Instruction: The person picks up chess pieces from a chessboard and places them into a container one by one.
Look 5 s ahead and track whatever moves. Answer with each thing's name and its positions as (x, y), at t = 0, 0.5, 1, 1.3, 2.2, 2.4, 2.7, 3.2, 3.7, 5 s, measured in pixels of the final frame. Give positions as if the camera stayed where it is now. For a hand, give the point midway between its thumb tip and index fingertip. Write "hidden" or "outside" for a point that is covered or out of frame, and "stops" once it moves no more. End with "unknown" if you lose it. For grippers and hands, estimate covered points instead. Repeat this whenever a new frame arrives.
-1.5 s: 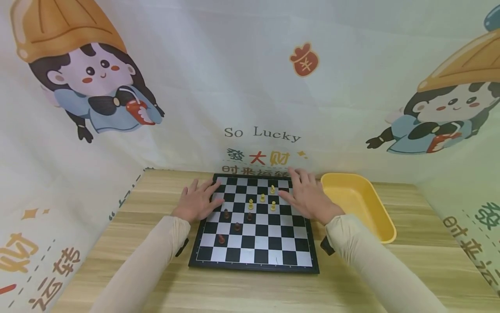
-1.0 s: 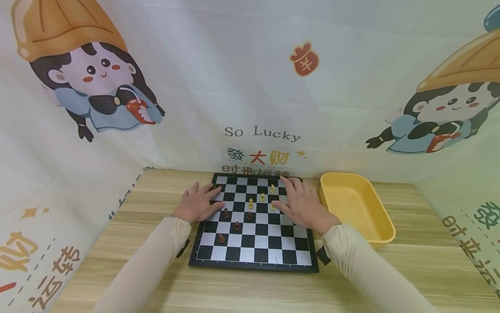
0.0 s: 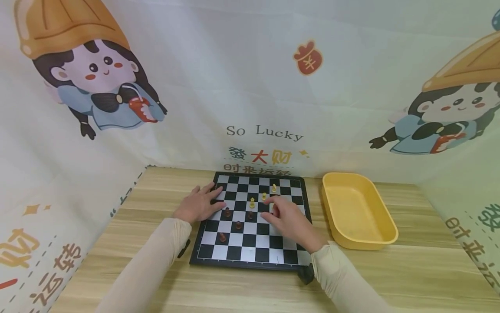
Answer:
dark brown chess pawn: (251, 216) (251, 216) (251, 216) (251, 216) (252, 215) (253, 214) (253, 214) (253, 216) (254, 212) (292, 191)
right hand: (255, 205) (250, 211) (246, 210) (245, 212) (245, 213) (245, 213) (246, 212) (246, 213) (247, 211) (282, 191)

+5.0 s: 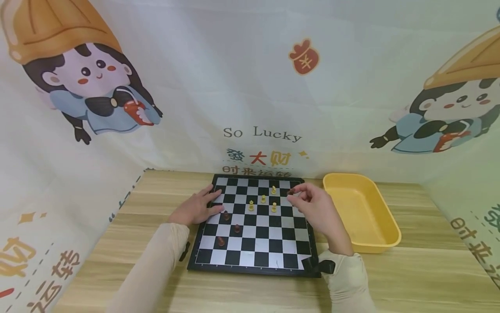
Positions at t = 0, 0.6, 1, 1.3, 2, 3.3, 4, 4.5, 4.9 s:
dark brown chess pawn: (291, 193) (300, 191) (303, 190) (316, 187) (355, 191) hidden (350, 197) stops
right hand: (281, 193) (290, 192) (294, 191) (304, 188) (340, 191) (322, 189) (286, 193) (260, 205) (245, 214)

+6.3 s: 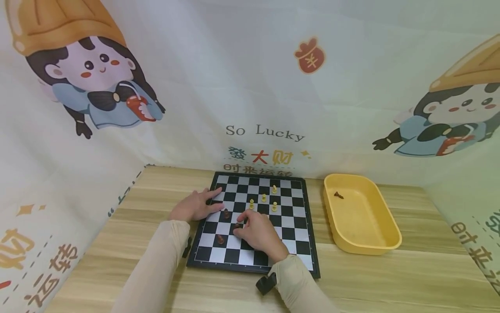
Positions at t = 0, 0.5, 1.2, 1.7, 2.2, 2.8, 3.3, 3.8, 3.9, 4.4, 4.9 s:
dark brown chess pawn: (237, 226) (237, 227) (239, 227) (239, 226) (240, 224) (252, 211) (272, 198) (280, 193) (282, 193) (295, 188) (314, 184)
right hand: (231, 221) (231, 223) (231, 223) (232, 222) (233, 220) (245, 207) (264, 196) (273, 194) (274, 193) (285, 189) (301, 187)

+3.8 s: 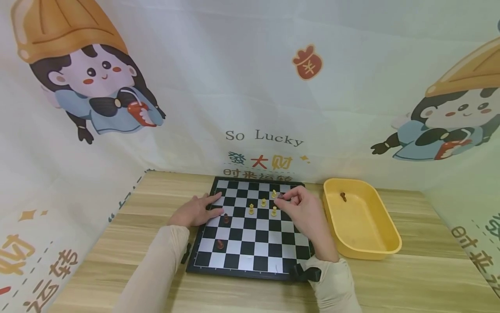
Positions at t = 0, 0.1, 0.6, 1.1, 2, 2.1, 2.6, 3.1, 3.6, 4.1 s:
dark brown chess pawn: (279, 197) (281, 197) (295, 192) (313, 188) (348, 193) (351, 193) (356, 197) (359, 197) (340, 222) (340, 222)
right hand: (272, 198) (274, 197) (285, 193) (300, 191) (332, 193) (334, 193) (338, 197) (341, 196) (342, 194) (333, 192)

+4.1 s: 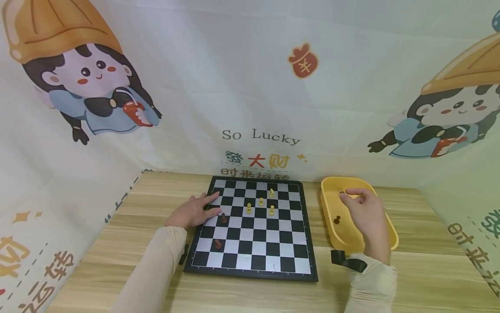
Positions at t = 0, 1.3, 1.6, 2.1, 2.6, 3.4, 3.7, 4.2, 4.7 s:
right hand: (330, 190) (278, 195) (261, 203) (241, 213) (225, 227) (216, 236) stops

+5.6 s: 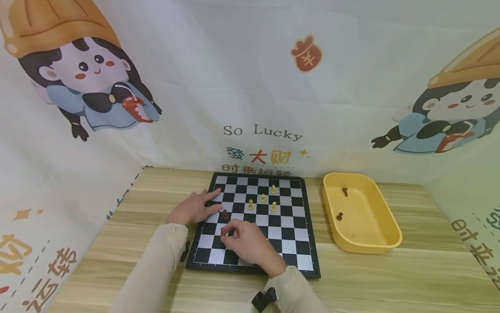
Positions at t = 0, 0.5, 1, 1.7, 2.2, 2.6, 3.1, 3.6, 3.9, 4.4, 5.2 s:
tall dark brown chess piece: (223, 233) (242, 213) (255, 203) (278, 192) (298, 189) (317, 187) (340, 189) (352, 191) (351, 191) (358, 236) (358, 236)
right hand: (218, 230) (234, 212) (247, 203) (269, 193) (287, 188) (305, 187) (324, 187) (336, 190) (336, 189) (332, 187) (296, 188)

